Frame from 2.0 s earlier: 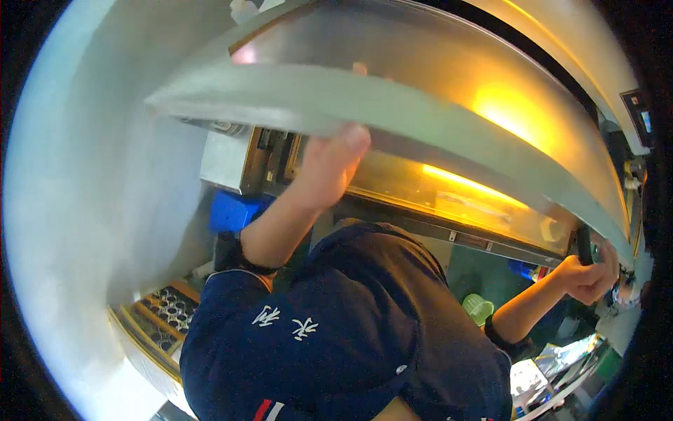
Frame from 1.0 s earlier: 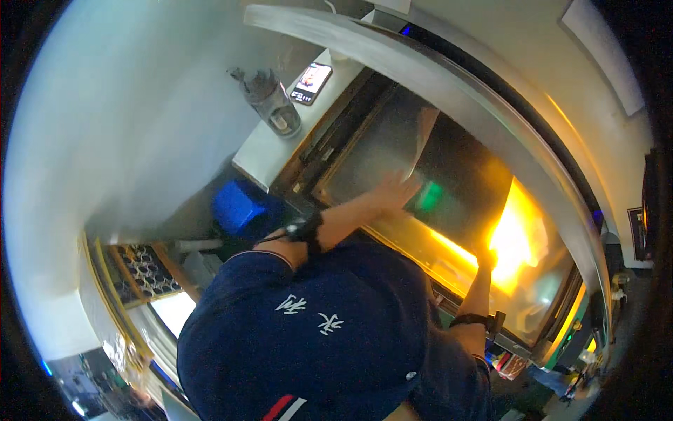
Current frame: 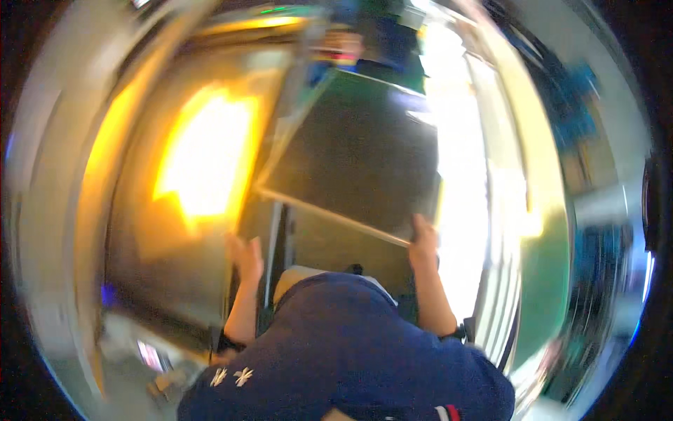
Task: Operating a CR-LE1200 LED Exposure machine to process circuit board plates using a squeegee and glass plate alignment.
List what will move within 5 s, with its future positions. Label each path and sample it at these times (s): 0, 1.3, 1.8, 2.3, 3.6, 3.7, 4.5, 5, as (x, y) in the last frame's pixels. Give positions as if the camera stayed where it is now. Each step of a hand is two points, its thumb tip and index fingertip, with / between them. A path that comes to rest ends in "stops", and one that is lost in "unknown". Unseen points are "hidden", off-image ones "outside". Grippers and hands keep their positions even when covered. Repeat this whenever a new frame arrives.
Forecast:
metal-framed clear exposure lid: (105, 158) (105, 158) (105, 158) (105, 158) (105, 158) (105, 158) (105, 158) (154, 86)
dark circuit board: (357, 153) (459, 294) (475, 288) (496, 279) hidden hidden hidden hidden
green patterned circuit board: hidden (548, 298) (471, 241) (192, 161) (173, 215) stops
green patterned circuit board: hidden hidden hidden (586, 303) (492, 156) (431, 114) (227, 113) (210, 119)
left hand: (256, 238)/(230, 231) (511, 245)/(514, 244) (435, 171)/(433, 173) (205, 194)/(210, 188) (229, 226)/(214, 219) (227, 223)/(212, 216) (220, 196)/(189, 203) (147, 80)/(132, 75)
right hand: (411, 224)/(417, 219) (437, 301)/(431, 304) (449, 283)/(447, 275) (432, 263)/(426, 259) (462, 142)/(464, 140) (420, 129)/(411, 124) (262, 104)/(252, 92) unknown

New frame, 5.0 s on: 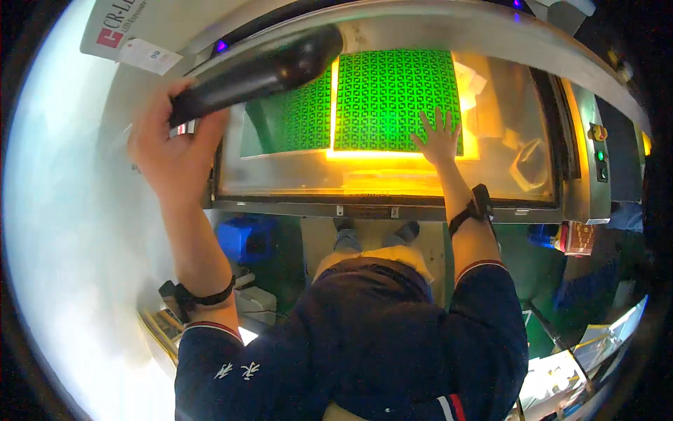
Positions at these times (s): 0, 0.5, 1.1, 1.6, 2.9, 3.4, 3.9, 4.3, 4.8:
metal-framed clear exposure lid: (368, 21) (376, 109) (371, 118) (378, 110) stops
green patterned circuit board: (406, 101) (395, 82) stops
yellow squeegee: hidden hidden hidden hidden (293, 195) (287, 65) (283, 179) (298, 66) (330, 69)
left hand: (215, 106)/(192, 88) (356, 246)/(345, 240) (373, 247)/(364, 239) (307, 164)/(302, 149) (261, 209)/(268, 183) (255, 81)/(266, 65) (251, 189)/(262, 171) (265, 82)/(274, 64) (292, 81)/(303, 64)

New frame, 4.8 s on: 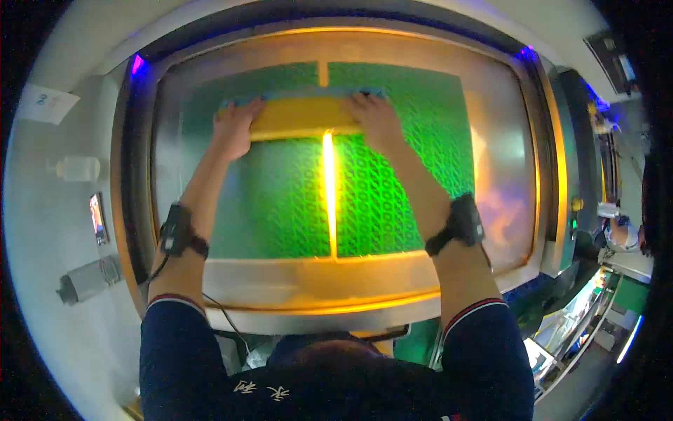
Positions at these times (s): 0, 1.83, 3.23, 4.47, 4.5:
yellow squeegee: (305, 116) (400, 262) (369, 48) (374, 259) (370, 260)
left hand: (244, 129)/(261, 102) (352, 303)/(370, 273) (317, 52)/(334, 34) (325, 285)/(342, 260) (320, 288)/(338, 264)
right hand: (366, 123)/(346, 98) (529, 224)/(548, 213) (429, 60)/(409, 40) (427, 261)/(411, 248) (418, 264)/(403, 252)

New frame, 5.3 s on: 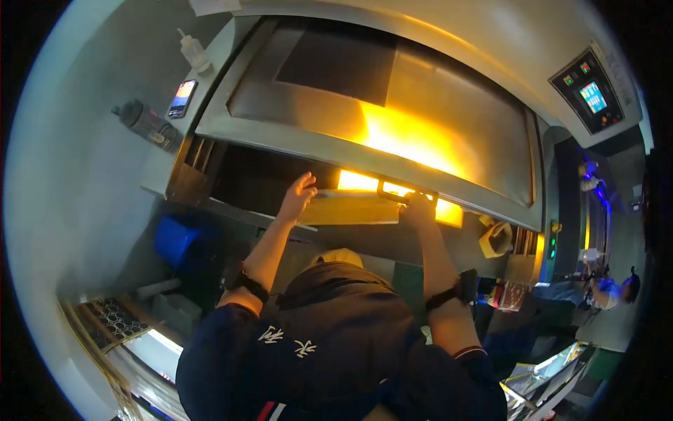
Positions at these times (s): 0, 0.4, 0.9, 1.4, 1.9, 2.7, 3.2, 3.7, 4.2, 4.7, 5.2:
metal-framed clear exposure lid: (389, 111) (384, 136) (354, 94) (482, 66) (482, 66) (482, 66) (482, 66) (482, 66) (482, 66) (360, 48) (366, 144)
dark circuit board: (339, 61) (339, 61) (339, 61) (323, 124) (322, 145) outside hidden hidden hidden hidden hidden
dark circuit board: hidden hidden hidden hidden hidden outside outside (395, 372) (333, 118) (314, 116) (325, 106)
left hand: (316, 190)/(310, 175) (268, 204)/(276, 200) (151, 196)/(206, 132) (261, 173)/(255, 140) (236, 193)/(242, 163) (246, 168)/(255, 148) (248, 161)/(258, 146) (257, 186)/(263, 160) (306, 172)/(307, 145) (302, 155)/(298, 128) (236, 226)/(276, 226)
right hand: (399, 206)/(405, 198) (388, 269)/(403, 259) (470, 258)/(505, 247) (356, 169)/(382, 167) (347, 219)/(351, 232) (243, 396)/(249, 388) outside (311, 337)/(304, 327) (402, 233)/(423, 226) (574, 199)/(597, 187) (393, 296)/(402, 294)

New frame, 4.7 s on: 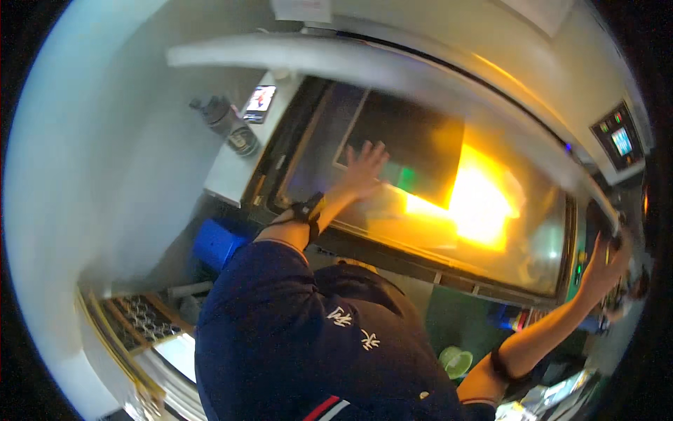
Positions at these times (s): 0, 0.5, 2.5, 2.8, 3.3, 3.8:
metal-framed clear exposure lid: (452, 89) (433, 173) (446, 181) stops
dark circuit board: (405, 145) (413, 133) stops
left hand: (388, 180)/(386, 154) (365, 246)/(392, 247) (389, 231)/(392, 217) (397, 248)/(398, 232) (392, 247)/(392, 231) (398, 248)/(398, 232)
right hand: (605, 233)/(620, 225) (450, 314)/(457, 312) unknown

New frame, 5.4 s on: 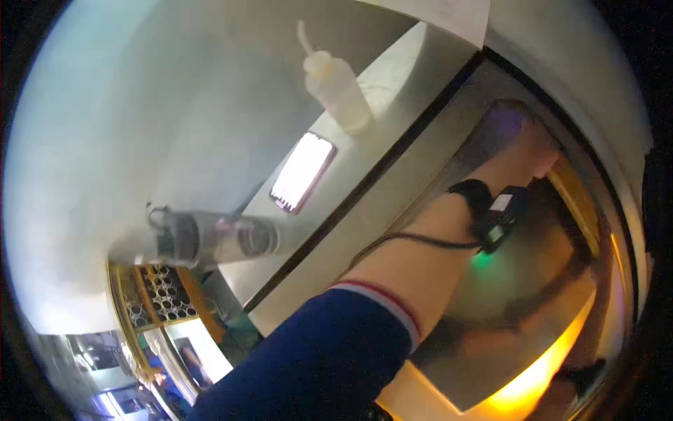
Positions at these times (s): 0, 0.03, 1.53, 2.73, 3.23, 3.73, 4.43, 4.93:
yellow squeegee: (576, 200) (579, 202) (507, 345) (427, 408) outside hidden hidden hidden
left hand: (539, 148)/(553, 144) (540, 150)/(554, 146) (474, 321)/(507, 311) (376, 392)/(415, 386) outside (416, 384)/(430, 374) (316, 415)/(312, 401) (331, 390)/(332, 379)
right hand: (598, 234)/(605, 213) (600, 238)/(607, 216) (520, 377)/(533, 358) outside/(449, 417) outside outside unknown

